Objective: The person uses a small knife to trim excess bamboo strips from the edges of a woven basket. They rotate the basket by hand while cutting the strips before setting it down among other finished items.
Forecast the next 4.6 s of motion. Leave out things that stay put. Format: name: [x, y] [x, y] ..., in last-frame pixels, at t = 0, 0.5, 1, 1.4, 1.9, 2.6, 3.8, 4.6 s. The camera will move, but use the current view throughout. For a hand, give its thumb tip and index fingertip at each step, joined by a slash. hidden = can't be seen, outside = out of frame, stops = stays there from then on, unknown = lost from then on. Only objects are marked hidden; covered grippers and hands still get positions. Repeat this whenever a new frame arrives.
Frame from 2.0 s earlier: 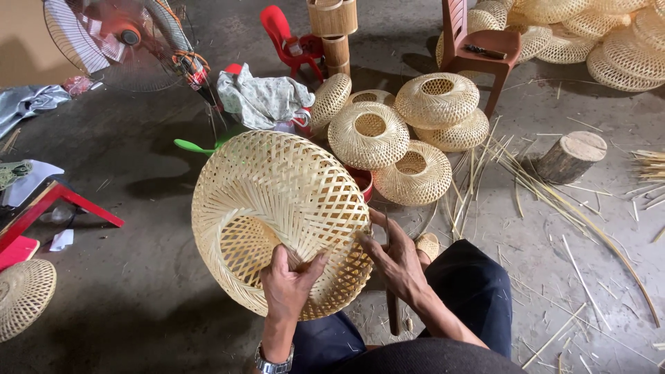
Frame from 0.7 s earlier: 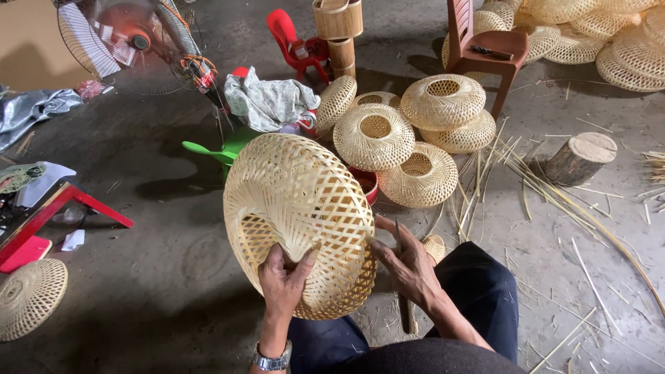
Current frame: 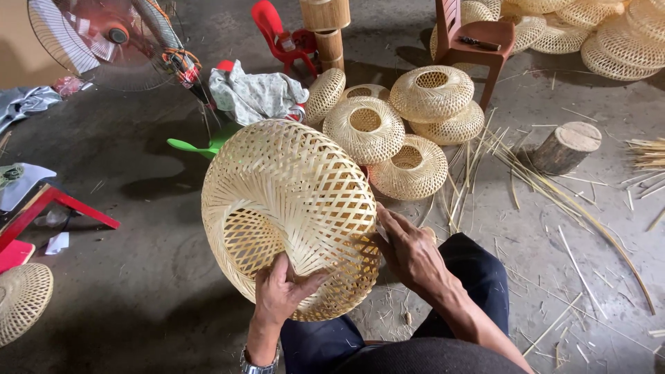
round woven bamboo basket: [290, 219] [293, 218] [309, 218] [313, 220] [274, 208] [297, 219] [271, 214] [280, 222]
small wooden-handled knife: hidden hidden [407, 292] [402, 278] [395, 260] [432, 276] [403, 274] [422, 273]
left hand: [324, 274]/[304, 249] [324, 271]/[306, 249] [321, 263]/[314, 242] [319, 223]/[298, 237] [315, 231]/[294, 243] [314, 228]/[297, 236] [325, 235]/[309, 234] [330, 238]/[315, 233]
right hand: [371, 239]/[378, 207] [381, 238]/[380, 205] [368, 270]/[387, 211] [375, 265]/[393, 209] [379, 247]/[388, 206] [389, 258]/[378, 224] [360, 258]/[374, 210] [380, 254]/[366, 226]

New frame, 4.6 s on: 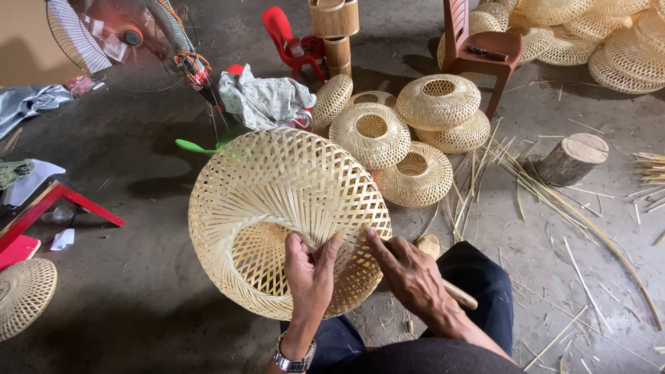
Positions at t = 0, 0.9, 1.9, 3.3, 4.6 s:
round woven bamboo basket: [289, 222] [281, 218] [273, 227] [283, 226] [291, 231]
small wooden-handled knife: [428, 277] [407, 279] [411, 287] [420, 285] [428, 286]
right hand: [386, 257]/[373, 228] [366, 262]/[376, 215] [365, 261]/[354, 231] [373, 254]/[360, 226] [381, 256]/[373, 225]

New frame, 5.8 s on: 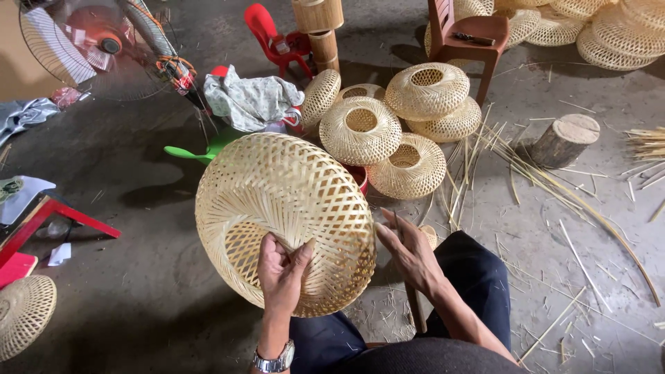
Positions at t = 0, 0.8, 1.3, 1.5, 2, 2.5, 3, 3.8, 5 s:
round woven bamboo basket: [286, 223] [296, 221] [299, 223] [298, 225] [299, 234] [279, 221] [280, 225] [281, 223] [263, 211]
small wooden-handled knife: [410, 291] [405, 281] [404, 288] [408, 296] [403, 306] [406, 290] [387, 289] [397, 291] hidden
left hand: [310, 246]/[295, 228] [326, 258]/[314, 231] [338, 252]/[318, 235] [336, 253]/[316, 233] [303, 231]/[295, 227] [306, 226]/[292, 201] [324, 240]/[299, 214] [323, 241]/[299, 219] [294, 246]/[271, 220]
right hand: [381, 229]/[385, 210] [363, 242]/[371, 210] [367, 251]/[380, 214] [364, 270]/[382, 211] [371, 283]/[385, 226] [376, 269]/[392, 220] [359, 268]/[374, 220] [368, 267]/[380, 225] [395, 241]/[398, 212]

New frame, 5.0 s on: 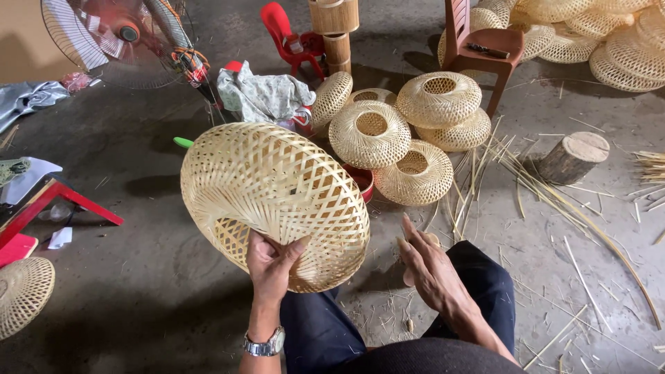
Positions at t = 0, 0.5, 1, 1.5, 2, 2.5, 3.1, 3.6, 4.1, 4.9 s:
round woven bamboo basket: [275, 207] [276, 207] [282, 205] [276, 202] [265, 199] [265, 198] [269, 214] [278, 228] [282, 216] [273, 207]
small wooden-handled knife: hidden hidden [403, 269] [409, 278] [410, 277] [411, 277] [381, 258] hidden hidden [391, 257]
left hand: [304, 243]/[283, 216] [290, 244]/[269, 214] [289, 248]/[268, 213] [303, 248]/[277, 213] [316, 250]/[290, 215] [320, 252]/[292, 214] [330, 248]/[300, 215] [332, 242]/[299, 217] [307, 233]/[288, 219] [314, 238]/[292, 222]
right hand: [404, 245]/[408, 216] [401, 247]/[389, 232] [372, 264]/[378, 216] [368, 268]/[373, 214] [369, 266]/[379, 207] [370, 266]/[382, 209] [364, 253]/[371, 212] [385, 240]/[385, 214] [392, 246]/[397, 204] [370, 251]/[384, 202]

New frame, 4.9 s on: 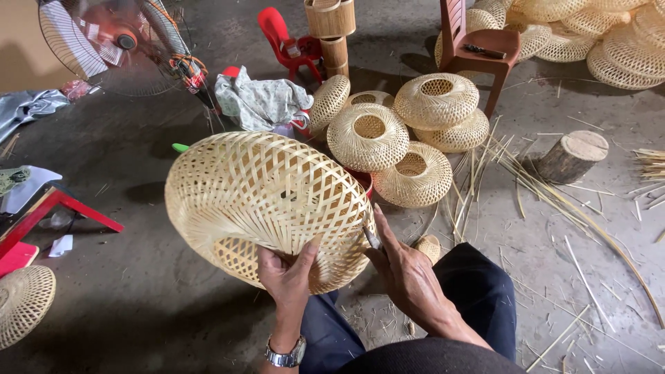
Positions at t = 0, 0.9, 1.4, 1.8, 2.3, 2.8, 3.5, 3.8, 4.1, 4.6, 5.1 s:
round woven bamboo basket: [270, 212] [289, 211] [298, 213] [287, 209] [303, 201] [301, 200] [301, 201] [302, 198] [304, 197] [313, 199] [305, 202]
small wooden-handled knife: [390, 260] [425, 271] [435, 269] [424, 265] [407, 261] [401, 259] [401, 261] [406, 264] [411, 266] [449, 269] hidden
left hand: [312, 242]/[289, 227] [317, 234]/[299, 224] [327, 225]/[309, 217] [305, 217]/[293, 216] [284, 213]/[279, 195] [285, 218]/[279, 197] [279, 222]/[273, 198] [279, 221]/[274, 199] [280, 222]/[277, 200] [289, 224]/[285, 201] [283, 221]/[276, 201]
right hand: [368, 254]/[381, 205] [384, 246]/[380, 225] [393, 239]/[390, 215] [440, 206]/[446, 179] [382, 256]/[390, 208] [373, 254]/[381, 205] [378, 262]/[382, 207] [378, 262]/[382, 207] [383, 259]/[376, 207] [384, 261]/[378, 212] [375, 250]/[370, 219]

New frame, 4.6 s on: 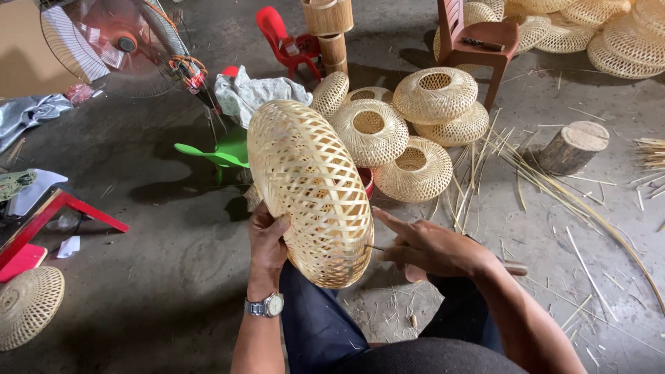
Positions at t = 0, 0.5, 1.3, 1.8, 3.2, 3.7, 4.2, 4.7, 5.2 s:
round woven bamboo basket: [311, 193] [302, 196] [311, 202] [306, 202] [300, 201] [295, 195] [293, 194] [253, 197] [294, 195]
small wooden-handled knife: [447, 260] hidden hidden [440, 252] [407, 240] [393, 253] hidden hidden hidden
left hand: [287, 218]/[282, 196] [281, 216]/[274, 196] [288, 216]/[284, 201] [289, 211]/[280, 192] [291, 211]/[280, 193] [285, 216]/[275, 193] [294, 218]/[279, 197] [291, 218]/[268, 208] [270, 215]/[265, 197]
right hand: [382, 253]/[375, 205] [373, 242]/[368, 211] [377, 239]/[375, 212] [393, 229]/[374, 205] [390, 233]/[393, 195] [373, 248]/[381, 199] [372, 246]/[367, 208] [386, 233]/[386, 200] [385, 239]/[387, 203]

